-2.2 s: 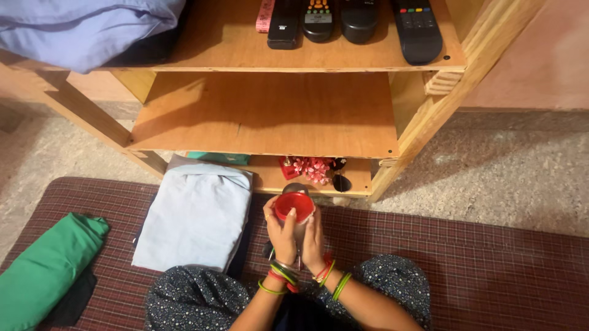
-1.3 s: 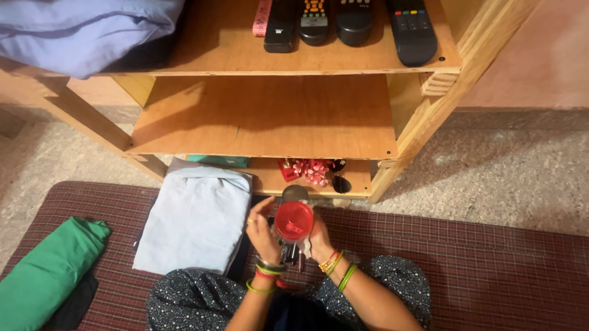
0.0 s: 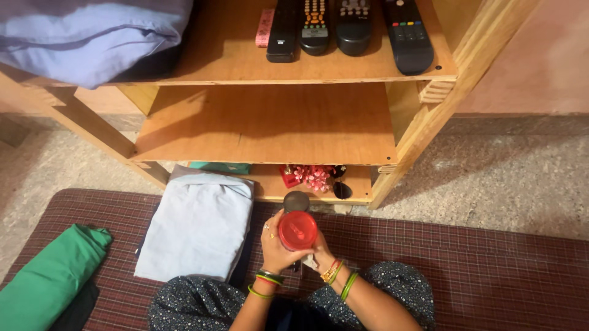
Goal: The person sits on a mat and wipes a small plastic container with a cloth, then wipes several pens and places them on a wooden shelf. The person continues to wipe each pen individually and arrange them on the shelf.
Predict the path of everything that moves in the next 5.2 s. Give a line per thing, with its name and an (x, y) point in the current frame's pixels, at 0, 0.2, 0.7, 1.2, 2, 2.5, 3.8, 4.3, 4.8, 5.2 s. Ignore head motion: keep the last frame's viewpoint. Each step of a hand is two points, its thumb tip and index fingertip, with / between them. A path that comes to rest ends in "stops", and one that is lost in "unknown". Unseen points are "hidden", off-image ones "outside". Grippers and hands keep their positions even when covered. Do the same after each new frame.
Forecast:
plastic jar with red lid: (297, 232) (288, 216) hidden hidden hidden hidden hidden hidden hidden hidden
clear textured jar with dark lid: (296, 202) (296, 202) (296, 202) (296, 202) (296, 202) (279, 227) (303, 253) (293, 257) (292, 252) (285, 247)
small beige wiping cloth: (309, 260) (303, 251) (303, 209) (302, 212) (326, 202) (286, 235) (303, 237) (298, 252) (307, 257) (301, 257)
left hand: (316, 251)/(283, 211) (307, 224)/(276, 200) (299, 96)/(277, 91) (311, 85)/(298, 74) (295, 229)/(272, 209) (297, 232)/(283, 214) (312, 265)/(301, 236) (307, 270)/(299, 244) (301, 266)/(291, 235) (296, 257)/(283, 228)
right hand: (306, 224)/(295, 224) (306, 218)/(297, 221) (306, 198)/(300, 196) (304, 201)/(298, 199) (345, 194)/(331, 188) (292, 226)/(285, 214) (296, 216)/(281, 206) (287, 225)/(273, 213) (289, 226)/(281, 207) (288, 225)/(279, 210)

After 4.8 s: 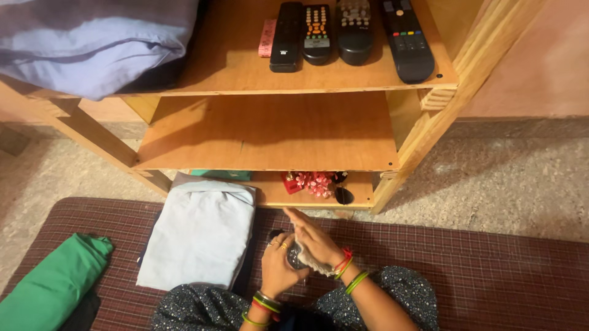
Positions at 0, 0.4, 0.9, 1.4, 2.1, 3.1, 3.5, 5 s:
clear textured jar with dark lid: (296, 255) (289, 250) (289, 235) (296, 234) (295, 220) (288, 211) (299, 228) (286, 242)
small beige wiping cloth: (312, 260) (305, 260) (318, 232) (314, 245) (309, 223) (296, 224) (309, 206) (300, 242)
left hand: (306, 269)/(295, 238) (300, 260)/(288, 230) (296, 234)/(275, 222) (305, 238)/(286, 218) (304, 220)/(284, 209) (281, 212)/(273, 202) (299, 221)/(289, 210) (275, 220)/(276, 215)
right hand: (294, 229)/(285, 210) (293, 228)/(283, 212) (330, 211)/(314, 206) (316, 212)/(297, 205) (315, 220)/(310, 207) (304, 227)/(306, 203) (319, 210)/(306, 202) (303, 229)/(291, 225)

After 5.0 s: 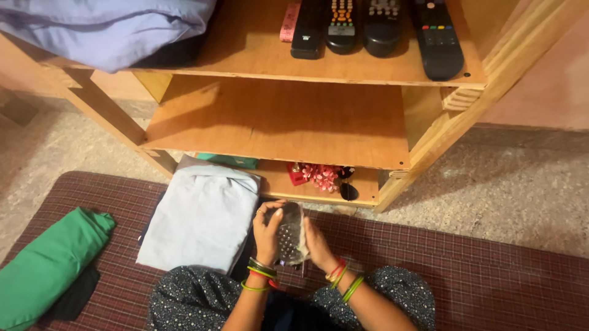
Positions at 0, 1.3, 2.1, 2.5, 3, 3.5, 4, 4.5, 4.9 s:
clear textured jar with dark lid: (290, 234) (294, 237) (295, 230) (285, 222) (302, 227) (299, 232) (297, 225) (293, 228) (284, 224)
small beige wiping cloth: (303, 235) (312, 238) (310, 232) (297, 234) (313, 230) (314, 234) (314, 233) (309, 234) (293, 228)
left hand: (280, 211)/(281, 207) (273, 213)/(289, 212) (274, 209)/(288, 208) (290, 210)/(278, 200) (303, 207)/(299, 203) (289, 207)/(292, 205) (282, 206)/(286, 200) (284, 215)/(285, 206) (273, 210)/(272, 206)
right hand: (308, 223)/(296, 218) (309, 218)/(294, 216) (316, 214)/(307, 205) (312, 237)/(307, 214) (322, 211)/(304, 209) (317, 215)/(297, 210) (315, 212)/(296, 209) (312, 213)/(295, 209) (290, 231)/(299, 210)

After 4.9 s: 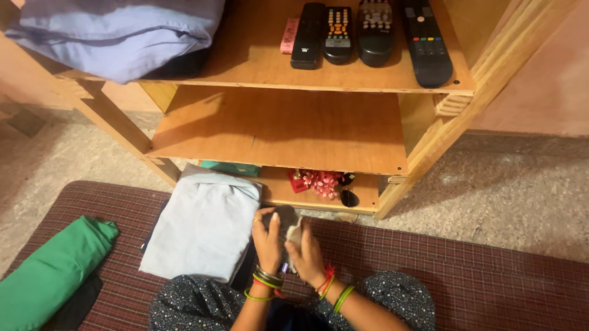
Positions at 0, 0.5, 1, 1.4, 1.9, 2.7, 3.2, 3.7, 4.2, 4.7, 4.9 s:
clear textured jar with dark lid: (285, 230) (282, 232) (284, 242) (280, 244) (284, 239) (289, 238) (300, 232) (298, 233) (300, 225) (284, 226) (297, 228)
small beige wiping cloth: (294, 234) (296, 228) (293, 231) (303, 250) (299, 239) (306, 241) (316, 239) (314, 238) (312, 239) (300, 235) (315, 238)
left hand: (274, 216)/(273, 212) (276, 220)/(271, 210) (267, 219)/(272, 218) (258, 220)/(271, 216) (274, 224)/(275, 216) (272, 214)/(272, 207) (293, 227)/(290, 204) (297, 228)/(286, 206) (303, 225)/(290, 206) (287, 221)/(266, 208) (289, 226)/(288, 210)
right hand: (292, 237)/(300, 216) (295, 233)/(303, 215) (292, 235)/(292, 228) (295, 232)/(288, 223) (304, 225)/(296, 212) (305, 220)/(285, 222) (315, 217)/(297, 215) (315, 217)/(299, 210) (322, 220)/(314, 209) (301, 232)/(299, 217) (315, 219)/(300, 212)

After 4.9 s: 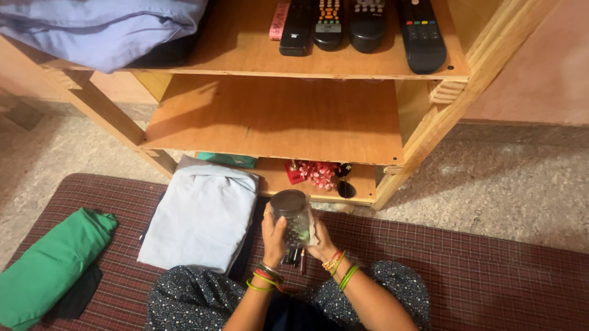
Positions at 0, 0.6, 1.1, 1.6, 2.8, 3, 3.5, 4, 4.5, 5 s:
clear textured jar with dark lid: (293, 219) (294, 222) (299, 231) (292, 234) (289, 234) (272, 215) (271, 213) (274, 214) (280, 218) (290, 222)
small beige wiping cloth: (312, 229) (310, 220) (302, 198) (302, 210) (301, 215) (272, 235) (275, 235) (285, 240) (289, 239) (297, 232)
left hand: (285, 217)/(284, 201) (296, 225)/(283, 205) (294, 227)/(282, 212) (271, 222)/(281, 214) (280, 219)/(274, 205) (254, 208)/(260, 201) (263, 206)/(263, 195) (270, 210)/(259, 198) (279, 212)/(268, 201) (288, 222)/(280, 210)
right hand: (312, 210)/(296, 203) (315, 204)/(304, 197) (319, 199)/(298, 196) (305, 208)/(300, 190) (306, 217)/(311, 187) (275, 257)/(282, 214) (278, 250)/(285, 209) (287, 235)/(294, 201) (292, 230)/(300, 199) (298, 214)/(304, 206)

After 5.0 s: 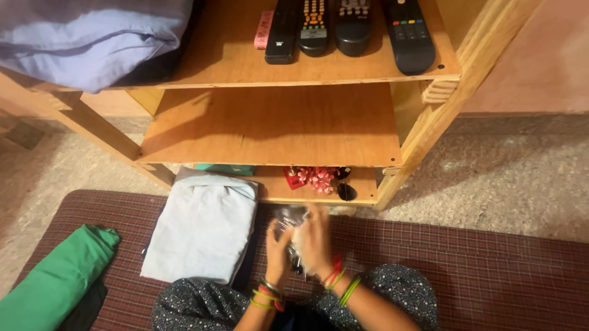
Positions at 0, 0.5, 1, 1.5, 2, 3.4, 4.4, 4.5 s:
clear textured jar with dark lid: (291, 227) (290, 235) (294, 235) (299, 234) (301, 241) (277, 221) (284, 224) (280, 221)
small beige wiping cloth: (298, 237) (303, 219) (304, 224) (313, 214) (313, 213) (281, 250) (290, 241) (289, 247)
left hand: (288, 228)/(280, 216) (293, 234)/(283, 214) (296, 232)/(286, 220) (295, 233)/(297, 218) (294, 245)/(293, 225) (267, 218)/(267, 207) (274, 221)/(273, 214) (268, 220)/(271, 211)
right hand: (298, 219)/(304, 211) (307, 215)/(306, 192) (315, 214)/(313, 188) (316, 210)/(317, 185) (324, 210)/(320, 186) (288, 252)/(296, 217) (300, 232)/(307, 206) (295, 239)/(304, 210)

